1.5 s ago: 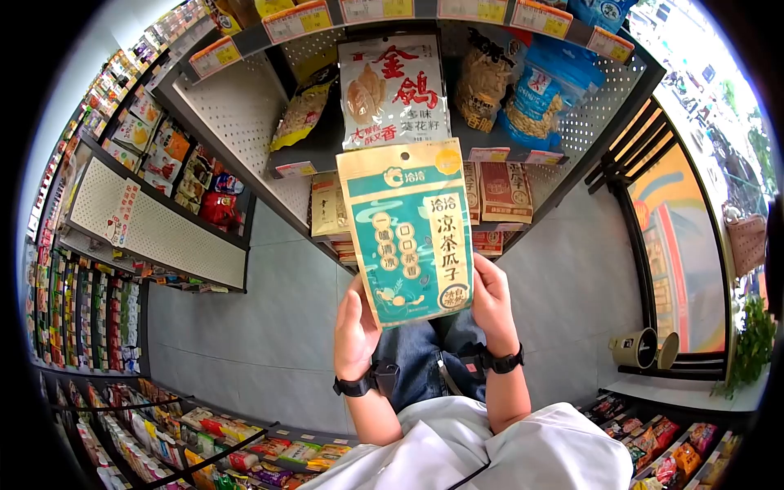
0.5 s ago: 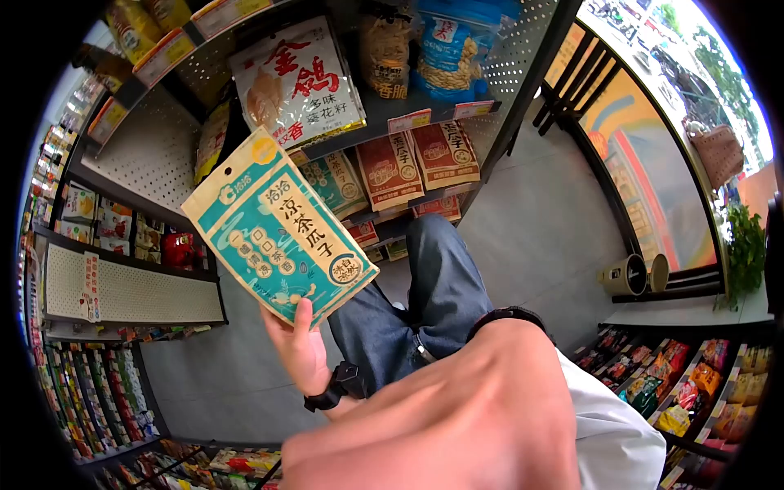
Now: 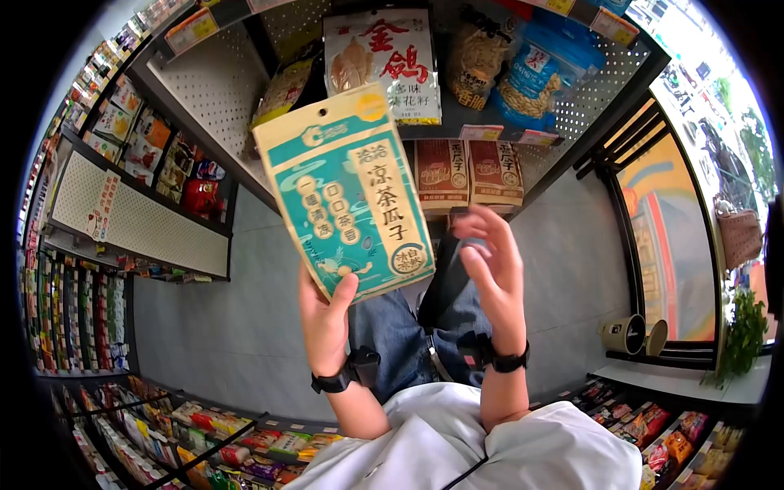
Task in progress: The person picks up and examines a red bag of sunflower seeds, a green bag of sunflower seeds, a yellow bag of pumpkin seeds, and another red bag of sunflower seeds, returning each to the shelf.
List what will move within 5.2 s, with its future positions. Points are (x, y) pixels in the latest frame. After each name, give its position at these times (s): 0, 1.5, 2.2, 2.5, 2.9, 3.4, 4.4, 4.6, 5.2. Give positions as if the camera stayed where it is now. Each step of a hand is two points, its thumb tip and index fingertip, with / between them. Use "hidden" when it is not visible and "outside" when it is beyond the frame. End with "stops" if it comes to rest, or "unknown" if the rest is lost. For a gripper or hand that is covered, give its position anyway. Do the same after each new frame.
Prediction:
green sunflower seed bag: (345, 196) (406, 201) (416, 197) (414, 211) (407, 213) (395, 247) (373, 175) stops
left hand: (353, 277)/(328, 243) (370, 269)/(359, 261) (380, 276)/(369, 256) (356, 270)/(364, 252) (363, 273)/(368, 255) (335, 265)/(337, 249) (323, 257)/(330, 247) (332, 258)/(336, 251) (326, 198)/(311, 194)
right hand: (463, 255)/(471, 208) (441, 259)/(460, 238) (449, 257)/(469, 235) (452, 255)/(471, 221) (436, 266)/(442, 224) (422, 271)/(426, 248) (387, 195)/(409, 177) (398, 199)/(418, 175) (499, 304)/(501, 285)

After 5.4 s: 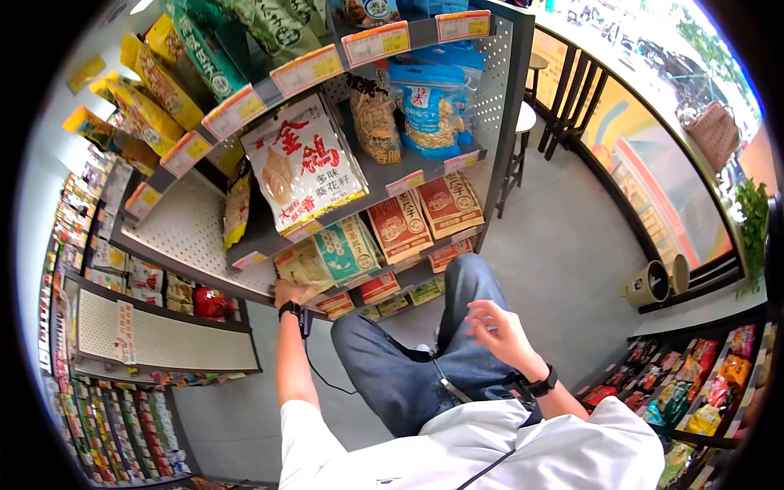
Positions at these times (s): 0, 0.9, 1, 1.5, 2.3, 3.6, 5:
yellow pumpkin seed bag: (304, 267) (284, 365) (274, 345) (375, 282) (340, 300) (336, 291) (334, 285)
left hand: (308, 285)/(287, 285) (275, 408)/(278, 406) (267, 403)/(269, 394) (371, 333)/(364, 321) (352, 356)/(334, 349) (354, 353)/(358, 344) (358, 351)/(363, 344)
right hand: (476, 326)/(472, 308) (393, 346)/(383, 329) (365, 351)/(352, 322) (405, 298)/(401, 292) (384, 346)/(381, 307) (390, 325)/(386, 322) (391, 323)/(391, 321)

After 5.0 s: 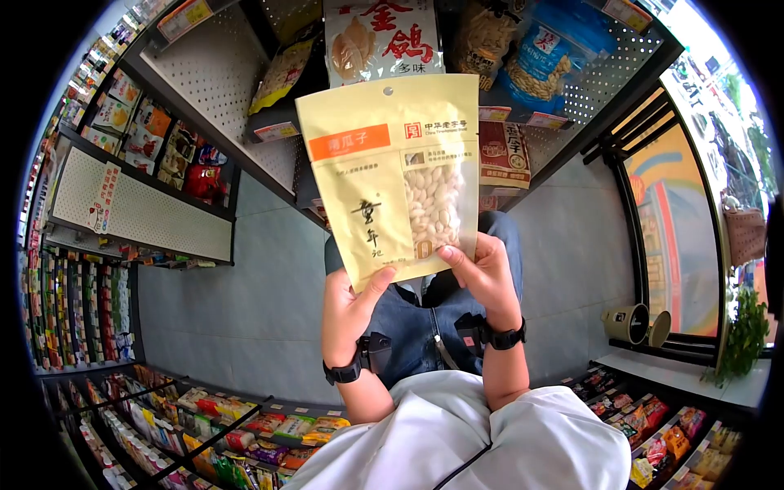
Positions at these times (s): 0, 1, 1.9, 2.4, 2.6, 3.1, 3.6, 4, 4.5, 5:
yellow pumpkin seed bag: (393, 179) (365, 170) (349, 168) (356, 170) (358, 168) (358, 171) (402, 207) (356, 218) (322, 164) (322, 164)
left hand: (391, 270)/(392, 264) (361, 263)/(370, 258) (351, 256)/(363, 255) (353, 256)/(366, 252) (355, 255)/(369, 249) (355, 256)/(367, 252) (376, 262)/(376, 251) (320, 255)/(310, 235) (293, 259)/(293, 243) (312, 251)/(315, 235)
right hand: (440, 249)/(435, 248) (451, 245)/(439, 233) stops

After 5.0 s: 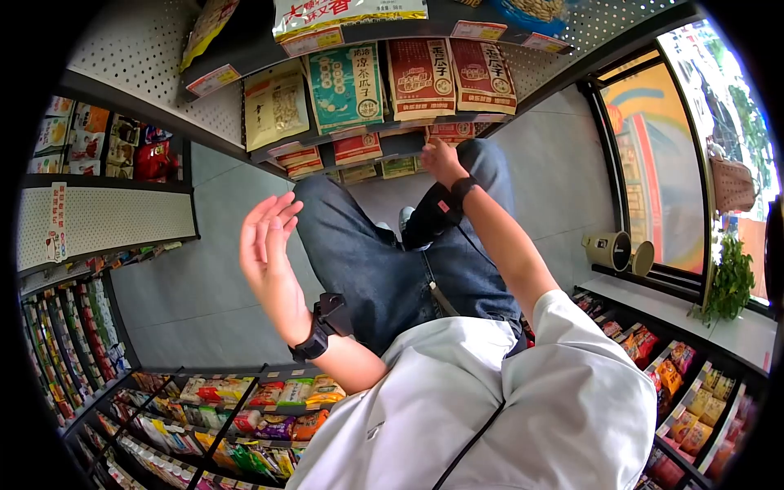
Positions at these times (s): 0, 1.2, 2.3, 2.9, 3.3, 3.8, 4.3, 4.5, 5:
red sunflower seed bag: (452, 132) (453, 143) (441, 139) (481, 199) (472, 106) (372, 117) (430, 132) (454, 137) (474, 122)
left hand: (274, 219)/(275, 197) (299, 226)/(307, 221) (359, 203)/(363, 200) (427, 242)/(399, 196) (358, 179)/(341, 143) (289, 203)/(279, 177) (369, 232)/(291, 176) (384, 239)/(287, 177) (393, 245)/(308, 164)
right hand: (431, 138)/(431, 143) (461, 146)/(465, 139) (453, 132)/(451, 128) (521, 231)/(514, 202) (528, 179)/(530, 111) (439, 205)/(481, 98) (485, 213)/(504, 125) (506, 209)/(522, 127) (519, 212)/(537, 124)

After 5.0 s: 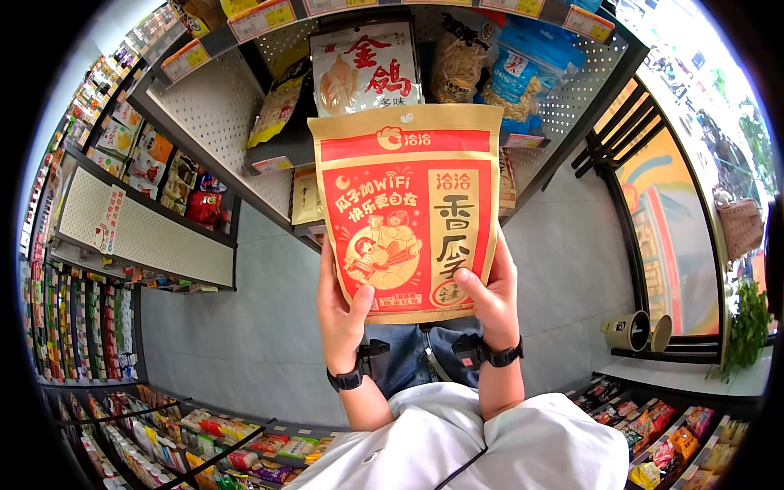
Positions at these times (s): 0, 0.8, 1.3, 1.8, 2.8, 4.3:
red sunflower seed bag: (409, 216) (401, 218) (401, 220) (403, 216) (389, 228) (361, 225)
left hand: (371, 286)/(332, 236) (374, 300)/(326, 243) (371, 302)/(325, 245) (373, 298)/(343, 251) (361, 295)/(335, 253) (351, 291)/(320, 257)
right hand: (455, 272)/(477, 213) (446, 267)/(470, 211) (447, 267)/(471, 214) (448, 268)/(475, 212) (440, 268)/(457, 215) (438, 252)/(441, 232)

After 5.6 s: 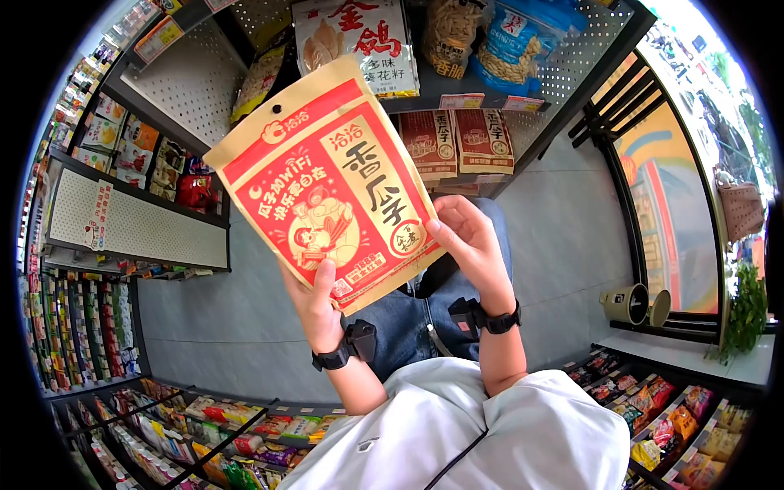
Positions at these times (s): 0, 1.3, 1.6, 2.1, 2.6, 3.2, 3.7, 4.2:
red sunflower seed bag: (332, 189) (331, 191) (368, 202) (415, 175) (422, 170) (421, 174) (414, 176) (407, 179)
left hand: (321, 260)/(297, 233) (315, 262)/(292, 233) (351, 264)/(320, 223) (367, 254)/(340, 203) (358, 254)/(348, 218) (358, 243)/(341, 215) (361, 216)/(359, 222) (347, 216)/(353, 221)
right hand: (433, 222)/(430, 216) (441, 249)/(430, 244) (433, 228)/(429, 188) (466, 198)/(460, 179) (468, 202)/(467, 179) (459, 205)/(464, 175) (454, 203)/(463, 168) (447, 209)/(459, 171)

